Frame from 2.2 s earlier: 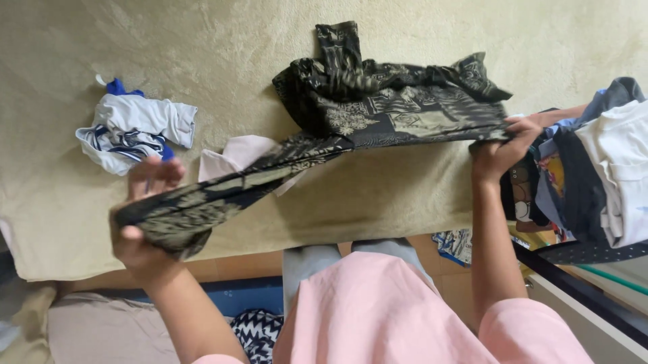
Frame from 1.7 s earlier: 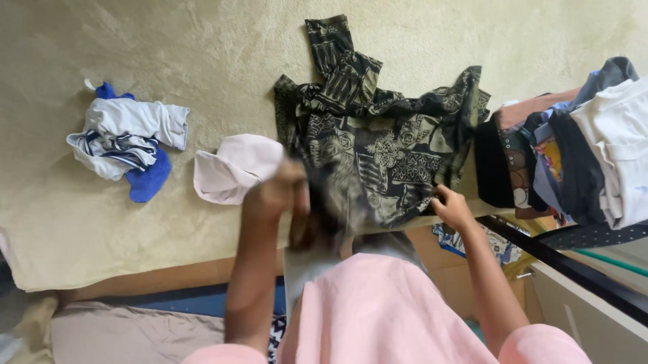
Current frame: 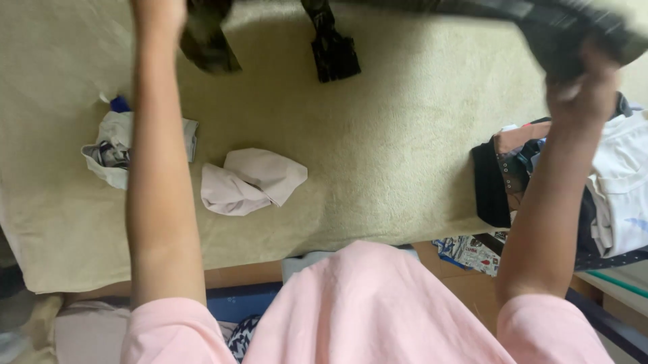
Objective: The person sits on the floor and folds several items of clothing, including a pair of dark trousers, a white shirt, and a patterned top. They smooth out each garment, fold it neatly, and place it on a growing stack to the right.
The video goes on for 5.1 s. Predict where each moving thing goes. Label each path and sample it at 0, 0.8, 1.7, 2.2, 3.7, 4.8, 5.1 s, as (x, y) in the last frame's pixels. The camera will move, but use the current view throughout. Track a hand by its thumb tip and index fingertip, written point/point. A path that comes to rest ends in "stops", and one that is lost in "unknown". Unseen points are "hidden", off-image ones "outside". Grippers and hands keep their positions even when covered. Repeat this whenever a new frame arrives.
black and olive patterned top: (405, 8) (371, 150) (368, 147) (369, 146) (377, 182) (371, 168) (374, 172)
right hand: (588, 52)/(588, 40) (484, 207)/(482, 208) (473, 173)/(475, 171) (454, 195)/(468, 194) (364, 130)/(370, 125) (359, 76)/(362, 64) (405, 112)/(404, 106)

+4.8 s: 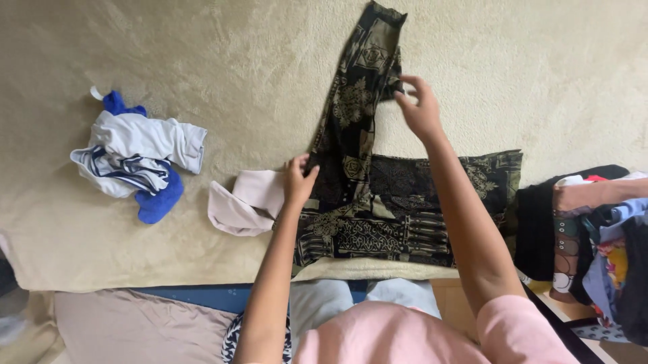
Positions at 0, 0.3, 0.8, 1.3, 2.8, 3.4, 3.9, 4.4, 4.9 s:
black and olive patterned top: (390, 207) (392, 204) (386, 195) (379, 198) (382, 195) (379, 208) (387, 209) (380, 212) (376, 238)
left hand: (319, 167)/(308, 156) (342, 122)/(321, 109) (348, 85)/(329, 81) (332, 70)/(329, 70) (353, 61)/(358, 39) (336, 52)/(305, 32) (358, 51)/(347, 53) (302, 185)/(308, 167) (302, 357)/(314, 327)
right hand: (394, 96)/(400, 78) (442, 138)/(441, 128) (398, 50)/(404, 43) outside (376, 45)/(373, 26) (416, 94)/(415, 88) (470, 176)/(467, 159) (480, 213)/(478, 197) (490, 250)/(486, 243)

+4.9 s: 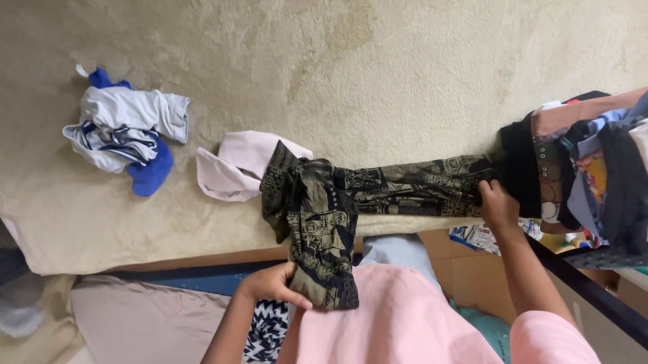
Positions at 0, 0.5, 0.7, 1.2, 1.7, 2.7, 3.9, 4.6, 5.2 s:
black and olive patterned top: (370, 194) (372, 202) (374, 202) (379, 197) (378, 194) (373, 192) (381, 192) (378, 191) (350, 189)
left hand: (306, 306)/(316, 282) (348, 292)/(359, 267) (359, 276)/(361, 261) (338, 234)/(337, 220) (320, 212)/(318, 203) (292, 188)/(287, 181) (291, 194)/(280, 172) (274, 180)/(264, 180) (361, 189)/(360, 184)
right hand: (487, 196)/(482, 190) (389, 209)/(371, 208) (384, 223)/(366, 213) (455, 207)/(457, 186) (463, 187)/(469, 179) (451, 197)/(467, 183) (467, 199)/(493, 197) (469, 194)/(490, 185) (399, 206)/(420, 177)

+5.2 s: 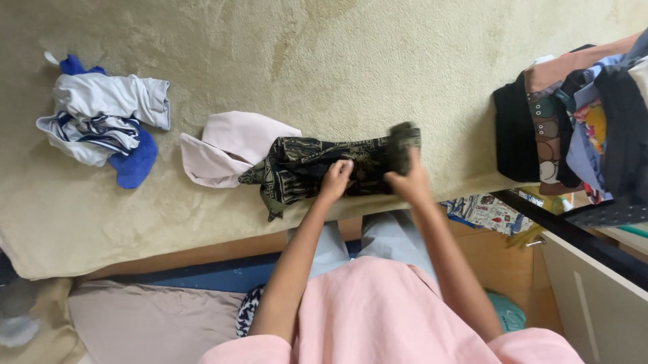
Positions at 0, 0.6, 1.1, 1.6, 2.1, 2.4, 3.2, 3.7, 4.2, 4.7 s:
black and olive patterned top: (339, 165) (331, 172) (380, 168) (336, 157) (331, 166) (346, 160) outside outside outside outside
left hand: (350, 165)/(350, 162) (338, 161)/(318, 158) (405, 175)/(397, 159) (311, 163)/(311, 161) (306, 180)/(290, 176) (323, 176)/(320, 169) outside outside/(647, 45) outside (550, 78)/(535, 12)
right hand: (389, 176)/(407, 145) (382, 170)/(399, 157) (436, 168)/(441, 154) (330, 181)/(336, 167) (348, 171)/(361, 161) (359, 181)/(358, 164) outside outside outside (534, 98)/(607, 41)

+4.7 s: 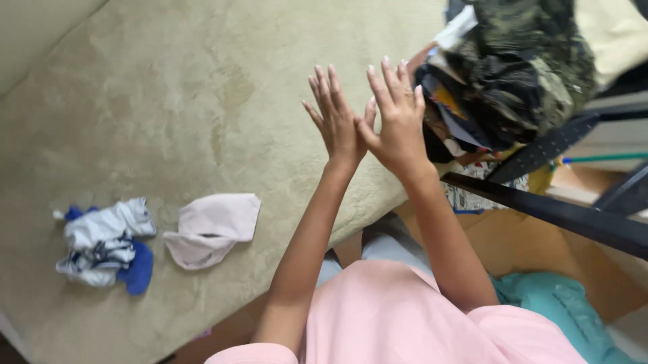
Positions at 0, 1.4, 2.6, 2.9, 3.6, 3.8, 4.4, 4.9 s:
pale pink cloth: (213, 231) (230, 232) (303, 144) (298, 165) (255, 139) (240, 130) (307, 190) (286, 171)
left hand: (374, 99)/(328, 68) (231, 258)/(229, 258) (247, 205)/(256, 206) (295, 197)/(284, 200) (186, 155)/(192, 146) (90, 197)/(108, 178) (274, 263)/(276, 263) (227, 188)/(236, 182)
right hand: (358, 120)/(372, 71) (253, 229)/(248, 222) (379, 172)/(376, 174) (336, 195)/(333, 196) (301, 123)/(293, 121) (302, 102)/(277, 98) (373, 204)/(378, 192) (334, 149)/(342, 141)

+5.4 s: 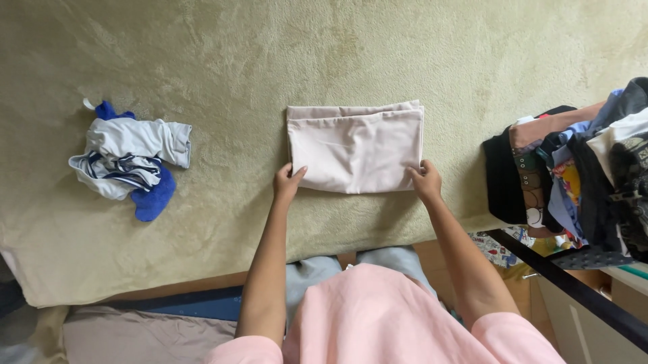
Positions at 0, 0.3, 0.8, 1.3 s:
pale pink cloth: (355, 149) (365, 132) (358, 151) (361, 176)
left hand: (304, 166)/(300, 168) (294, 133)/(302, 133) (306, 189)/(294, 184) (302, 213)/(300, 217)
right hand: (408, 169)/(417, 166) (432, 151)/(435, 152) (408, 177)/(427, 174) (414, 198)/(416, 197)

